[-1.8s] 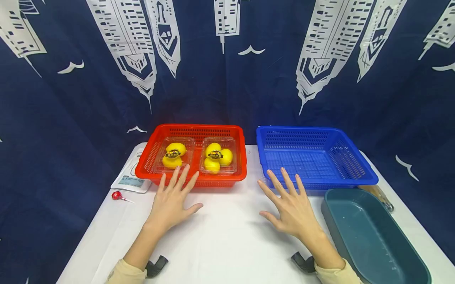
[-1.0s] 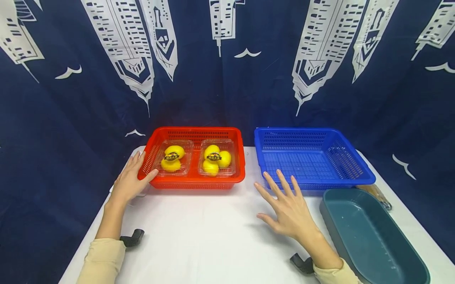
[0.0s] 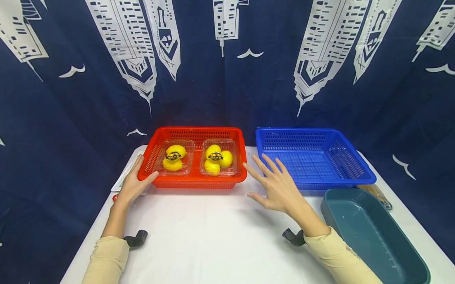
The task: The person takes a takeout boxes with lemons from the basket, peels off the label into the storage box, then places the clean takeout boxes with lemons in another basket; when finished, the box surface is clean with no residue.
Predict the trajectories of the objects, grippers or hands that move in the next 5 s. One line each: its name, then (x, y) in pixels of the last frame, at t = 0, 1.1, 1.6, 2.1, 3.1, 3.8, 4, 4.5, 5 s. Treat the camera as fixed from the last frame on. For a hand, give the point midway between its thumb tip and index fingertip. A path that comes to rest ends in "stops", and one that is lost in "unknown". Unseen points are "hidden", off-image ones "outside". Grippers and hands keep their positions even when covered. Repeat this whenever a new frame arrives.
black and gold label sticker: (215, 156) (215, 156) (214, 157) (213, 157) (208, 158) (207, 156) (207, 157) (206, 155) (206, 151)
right hand: (250, 180) (224, 156) (224, 155) (223, 152) (224, 154) (224, 154) (224, 153) (225, 150) (225, 148)

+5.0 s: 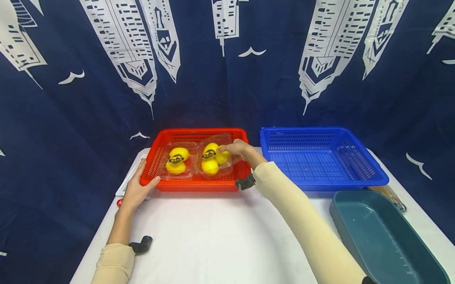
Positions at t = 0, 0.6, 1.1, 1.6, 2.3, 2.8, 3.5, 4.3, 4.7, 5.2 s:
clear plastic box with three lemons: (214, 157) (217, 155) (222, 155) (228, 158) (241, 167) (247, 177) (262, 193) (269, 217) (266, 223) (265, 224)
black and gold label sticker: (208, 154) (212, 151) (218, 151) (224, 153) (237, 163) (243, 173) (258, 190) (265, 217) (262, 223) (260, 224)
right hand: (228, 150) (233, 149) (243, 151) (248, 155) (265, 165) (272, 177) (281, 189) (287, 213) (284, 218) (282, 220)

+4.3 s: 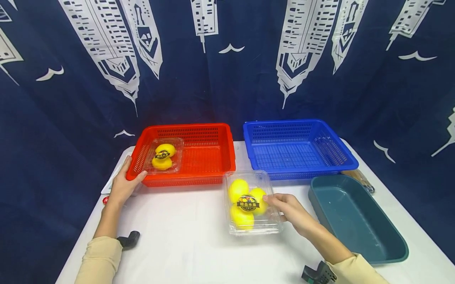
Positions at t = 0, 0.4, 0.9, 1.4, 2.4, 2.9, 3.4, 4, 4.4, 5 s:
black and gold label sticker: (247, 204) (246, 210) stops

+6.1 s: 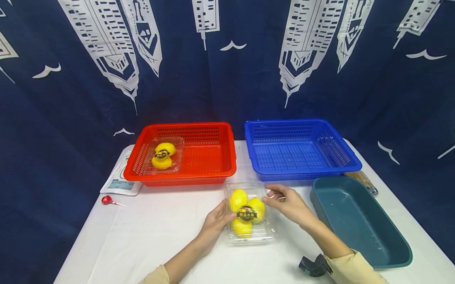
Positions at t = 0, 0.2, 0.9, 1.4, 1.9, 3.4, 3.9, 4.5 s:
right hand: (269, 193) (262, 200) (254, 208) stops

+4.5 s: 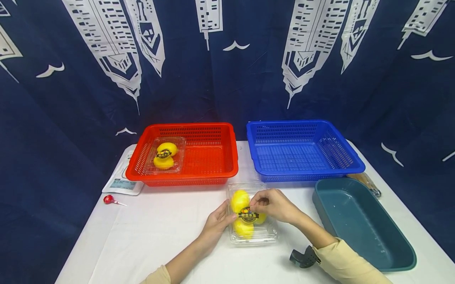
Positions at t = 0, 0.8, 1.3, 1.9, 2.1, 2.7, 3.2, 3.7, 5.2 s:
black and gold label sticker: (249, 215) (248, 215) (249, 215) (249, 215) (249, 215) (249, 214) (249, 214) (250, 215) (312, 192)
right hand: (257, 210) (257, 210) (257, 210) (257, 210) (257, 210) (258, 210) (257, 209) (257, 209) (321, 188)

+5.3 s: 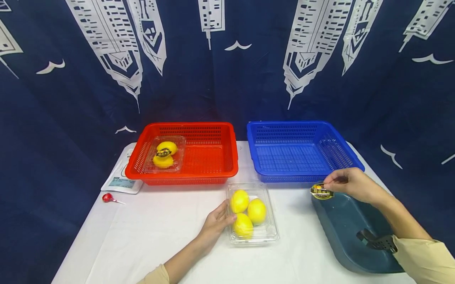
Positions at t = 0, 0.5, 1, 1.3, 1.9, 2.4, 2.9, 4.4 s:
black and gold label sticker: (321, 192) (342, 196) (341, 198) (340, 198) (338, 196) (338, 196) (338, 196) hidden
right hand: (329, 188) (348, 193) (347, 193) (346, 194) (344, 198) (345, 197) (347, 192) (305, 193)

